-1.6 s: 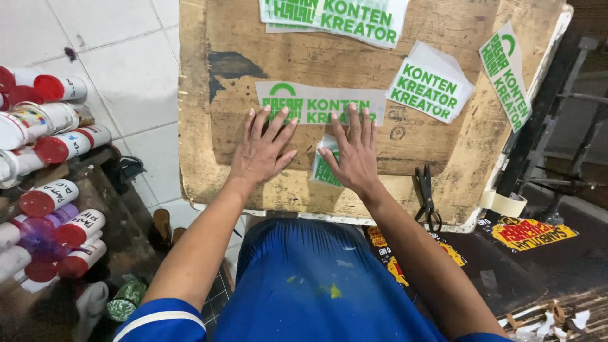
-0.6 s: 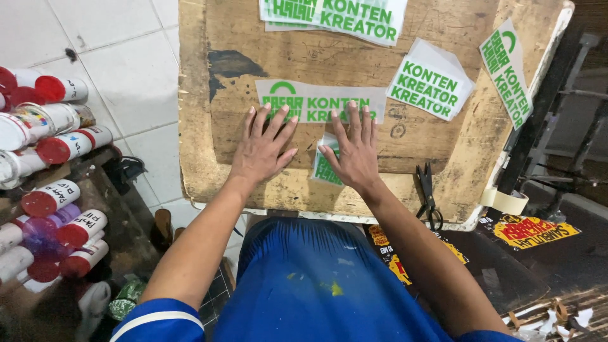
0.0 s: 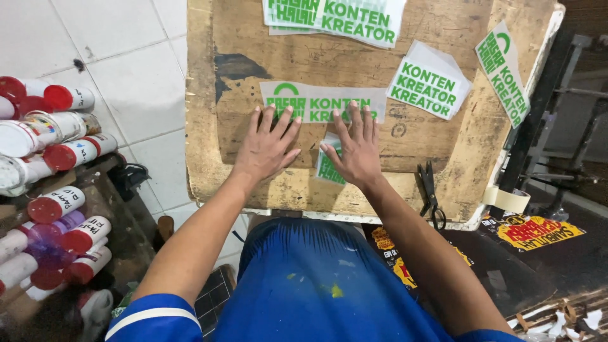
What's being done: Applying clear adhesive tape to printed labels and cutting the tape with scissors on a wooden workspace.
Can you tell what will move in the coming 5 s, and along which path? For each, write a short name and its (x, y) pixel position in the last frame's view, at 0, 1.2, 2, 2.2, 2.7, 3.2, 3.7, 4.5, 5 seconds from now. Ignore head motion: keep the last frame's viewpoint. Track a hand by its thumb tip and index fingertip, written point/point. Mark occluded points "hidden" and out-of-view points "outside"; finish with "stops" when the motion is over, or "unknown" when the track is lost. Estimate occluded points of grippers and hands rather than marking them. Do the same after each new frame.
black scissors: (430, 196) (447, 206) (480, 260) (481, 263) (479, 243) (487, 232) (484, 228) (471, 227) (440, 184)
small strip of tape: hidden hidden hidden hidden hidden hidden hidden (472, 202) (407, 198)
left hand: (298, 148)/(299, 119) (441, 209)/(444, 194) (499, 206)/(487, 191) (486, 206)/(478, 201) (476, 203)/(470, 200) (470, 204)/(463, 197) (470, 202)/(463, 198) (472, 206)/(470, 205) (406, 201)/(404, 198)
right hand: (322, 145)/(334, 112) (425, 229)/(442, 219) (470, 284)/(476, 275) (466, 279)/(472, 278) (473, 259)/(463, 263) (484, 247)/(473, 254) (486, 243)/(474, 253) (474, 241)/(470, 250) (431, 213)/(449, 204)

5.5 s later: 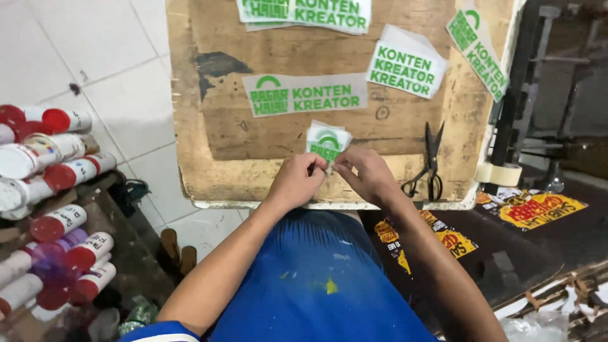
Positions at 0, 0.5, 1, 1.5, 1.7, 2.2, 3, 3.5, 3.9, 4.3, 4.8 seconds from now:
small strip of tape: (330, 167) (319, 130) (315, 115) (313, 108) (311, 100) (311, 99) (291, 97) stops
left hand: (320, 172)/(330, 170) (276, 126)/(275, 118) (286, 117)/(286, 105) (284, 117)/(287, 102) (284, 118)/(288, 102) (284, 120)/(289, 103) (282, 128)/(286, 110) (283, 125)/(285, 113) (282, 125)/(283, 115) (282, 122)/(283, 112) (284, 120)/(286, 105)
right hand: (336, 168)/(336, 162) (325, 125)/(325, 122) (319, 110)/(320, 106) (316, 101)/(320, 99) (315, 92)/(319, 91) (314, 92)/(317, 91) (294, 88)/(298, 92) (294, 89)/(298, 94) (292, 90)/(297, 92) (289, 96)/(296, 88) (286, 85)/(304, 71)

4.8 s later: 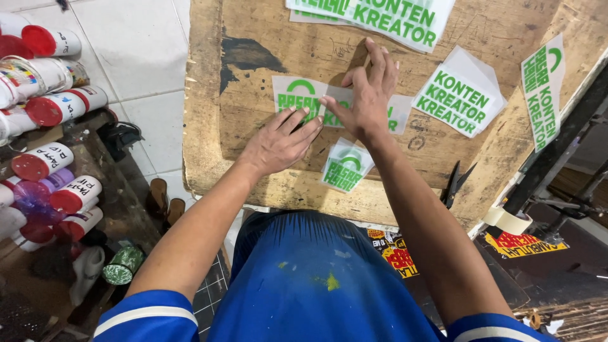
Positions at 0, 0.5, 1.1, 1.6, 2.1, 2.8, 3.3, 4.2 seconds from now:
Pasar Halal logo label: (298, 99) (298, 99) (297, 102) (286, 84) outside outside stops
Konten Kreator text label: (367, 110) (367, 110) (361, 110) (358, 82) (392, 3) (394, 15) stops
Pasar Halal logo label: (345, 169) (345, 169) (345, 169) (345, 169) (345, 169) (347, 172) (351, 171) (307, 107)
Konten Kreator text label: (461, 91) (461, 91) (461, 91) (461, 91) (461, 91) (458, 88) (496, 114) (374, 108)
small strip of tape: (322, 110) (321, 107) (321, 107) (314, 81) outside stops
left hand: (312, 141)/(318, 125) (308, 141)/(319, 126) (295, 145)/(294, 122) (262, 143)/(243, 115) (279, 150)/(270, 124) (335, 177)/(341, 155) (342, 180)/(346, 167) (309, 157)/(316, 130)
right hand: (321, 97)/(346, 86) (324, 87)/(350, 82) (356, 129)/(376, 89) (357, 102)/(375, 66) (390, 30)/outside (468, 112)/(489, 96) (505, 148)/(519, 134) (359, 158)/(365, 129)

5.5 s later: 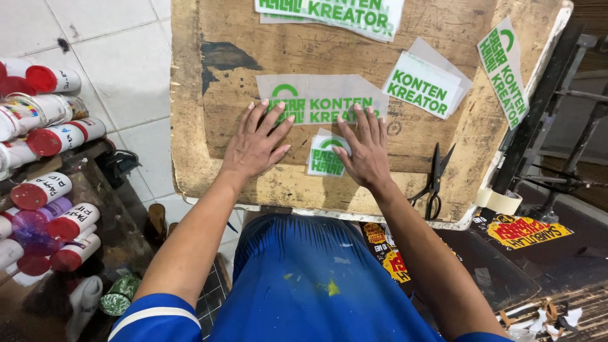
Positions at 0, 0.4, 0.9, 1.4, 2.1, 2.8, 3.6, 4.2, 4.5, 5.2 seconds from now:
black scissors: (433, 181) (433, 181) (433, 181) (433, 181) (433, 181) (433, 181) (433, 181) (433, 181) (434, 189) (455, 188)
left hand: (290, 145)/(294, 118) (290, 146)/(294, 118) (289, 146)/(293, 118) (290, 146)/(294, 118) (291, 145)/(294, 118) (289, 146)/(294, 118) (290, 145)/(294, 118) (290, 144)/(292, 119) (301, 149)/(296, 121) (495, 218)/(496, 194)
right hand: (333, 145)/(337, 117) (333, 145)/(338, 117) (333, 145)/(337, 117) (333, 145)/(337, 116) (332, 146)/(338, 116) (332, 146)/(337, 117) (330, 147)/(337, 116) (336, 140)/(342, 119) (432, 205)/(441, 201) (438, 213)/(444, 211)

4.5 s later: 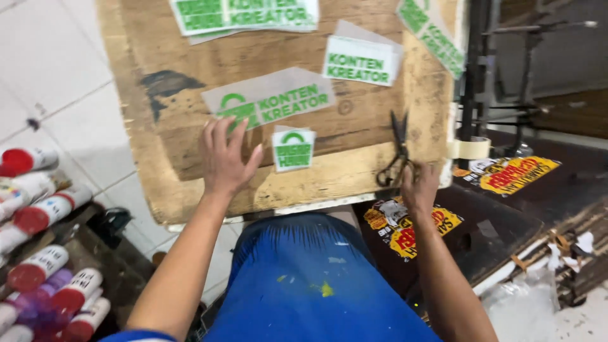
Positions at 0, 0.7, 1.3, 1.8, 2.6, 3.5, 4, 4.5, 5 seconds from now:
black scissors: (401, 152) (409, 145) (452, 211) (466, 206) (471, 181) (463, 181) (458, 180) (457, 180) (407, 157)
roll of masking tape: (472, 148) (472, 148) (489, 151) (471, 152) (479, 150) (476, 150) stops
small strip of tape: hidden hidden hidden hidden hidden hidden hidden (442, 158) (371, 172)
left hand: (260, 147)/(246, 122) (468, 163)/(462, 140) (480, 157)/(467, 139) (441, 158)/(433, 157) (448, 159)/(442, 159) (444, 160)/(439, 157) (443, 159)/(438, 158) (445, 162)/(440, 160) (362, 178)/(368, 173)
right hand: (406, 169)/(413, 162) (416, 176)/(423, 172) (448, 235)/(449, 222) (457, 219)/(454, 229) (463, 194)/(454, 207) (456, 192)/(446, 204) (452, 194)/(443, 205) (444, 198)/(447, 205) (399, 180)/(408, 169)

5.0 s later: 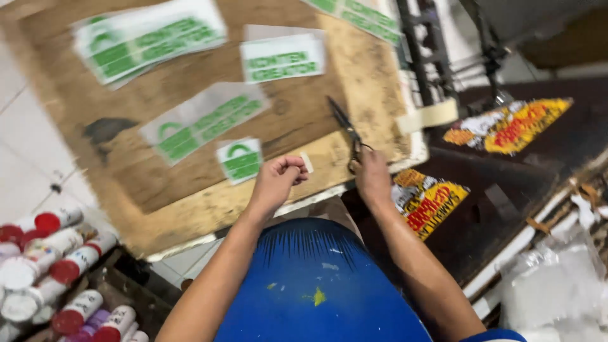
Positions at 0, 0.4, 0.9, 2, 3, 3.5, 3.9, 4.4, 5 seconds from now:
black scissors: (353, 137) (298, 139) stops
small strip of tape: (307, 162) (232, 180) hidden hidden hidden hidden hidden hidden hidden
left hand: (298, 170)/(304, 164) (221, 192)/(232, 188) (166, 159)/(163, 151) (183, 159)/(182, 139) stops
right hand: (354, 163)/(361, 149) (238, 179)/(237, 172) (212, 139)/(217, 135) (215, 132)/(218, 125) (216, 132)/(220, 126) (217, 132)/(221, 127) (213, 131)/(217, 125) stops

